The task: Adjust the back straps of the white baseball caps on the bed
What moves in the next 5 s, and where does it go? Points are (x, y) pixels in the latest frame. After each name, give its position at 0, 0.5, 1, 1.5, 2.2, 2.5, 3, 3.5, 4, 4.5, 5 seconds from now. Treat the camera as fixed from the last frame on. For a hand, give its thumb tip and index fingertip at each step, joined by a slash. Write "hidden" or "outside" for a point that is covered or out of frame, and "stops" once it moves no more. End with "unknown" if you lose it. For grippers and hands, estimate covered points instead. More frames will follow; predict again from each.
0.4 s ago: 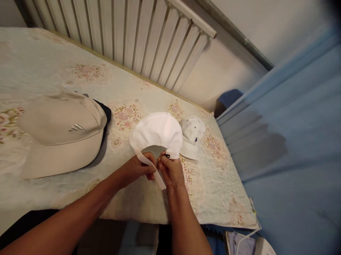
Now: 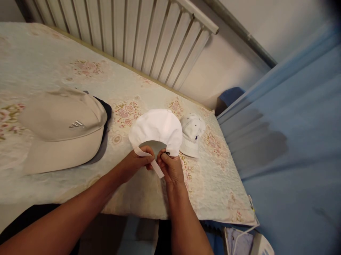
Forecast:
left hand: (155, 158)/(152, 159) (158, 155)/(159, 156) (157, 160)/(159, 156) (158, 161)/(158, 157) (156, 157)/(154, 155) (156, 157)/(153, 156) (155, 159)/(152, 159) (150, 151)/(146, 153) (149, 151)/(146, 153) (150, 151)/(147, 152) (151, 153)/(148, 155)
right hand: (161, 154)/(163, 151) (154, 158)/(155, 152) (153, 159)/(155, 150) (153, 158)/(155, 150) (157, 155)/(157, 151) (156, 154)/(157, 151) (160, 153)/(163, 155) (164, 154)/(166, 152) (163, 154)/(166, 153) (162, 154)/(164, 152) (159, 155)/(162, 152)

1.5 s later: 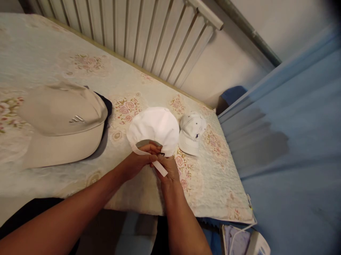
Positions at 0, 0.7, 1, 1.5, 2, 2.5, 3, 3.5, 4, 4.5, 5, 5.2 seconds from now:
left hand: (158, 158)/(158, 154) (157, 154)/(155, 152) (156, 154)/(153, 153) (155, 156)/(152, 156) (150, 148)/(147, 150) (150, 148)/(147, 150) (150, 148)/(147, 149) (152, 150)/(149, 151) (154, 151)/(150, 152) (153, 149)/(151, 149) (155, 153)/(152, 154) (152, 149)/(150, 152)
right hand: (154, 155)/(155, 147) (158, 152)/(157, 148) (156, 151)/(157, 148) (161, 150)/(164, 152) (164, 151)/(166, 150) (163, 151)/(166, 150) (162, 152)/(165, 150) (159, 152)/(162, 150) (155, 154)/(158, 149) (158, 152)/(161, 148) (156, 152)/(159, 154) (159, 151)/(163, 150)

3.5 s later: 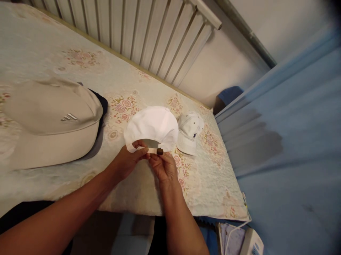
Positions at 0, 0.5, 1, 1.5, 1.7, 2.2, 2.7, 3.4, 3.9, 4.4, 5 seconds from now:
left hand: (149, 150)/(146, 151) (151, 151)/(148, 152) (150, 149)/(148, 149) (153, 153)/(150, 154) (149, 149)/(148, 152) (150, 150)/(147, 155) (134, 131)/(147, 130) (129, 131)/(138, 133) (126, 127)/(136, 123) (131, 133)/(141, 130) (128, 130)/(136, 128)
right hand: (157, 152)/(160, 149) (153, 154)/(156, 149) (156, 152)/(159, 147) (154, 152)/(157, 154) (156, 151)/(161, 150) (153, 151)/(155, 155) (163, 150)/(164, 144) (165, 149)/(163, 142) (165, 148)/(164, 140) (172, 146)/(166, 140) (153, 163)/(155, 142)

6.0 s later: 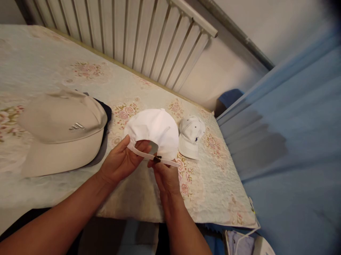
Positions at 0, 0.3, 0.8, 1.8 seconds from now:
right hand: (153, 164)/(157, 156) (154, 162)/(159, 155) (159, 160)/(159, 154) (165, 160)/(162, 152)

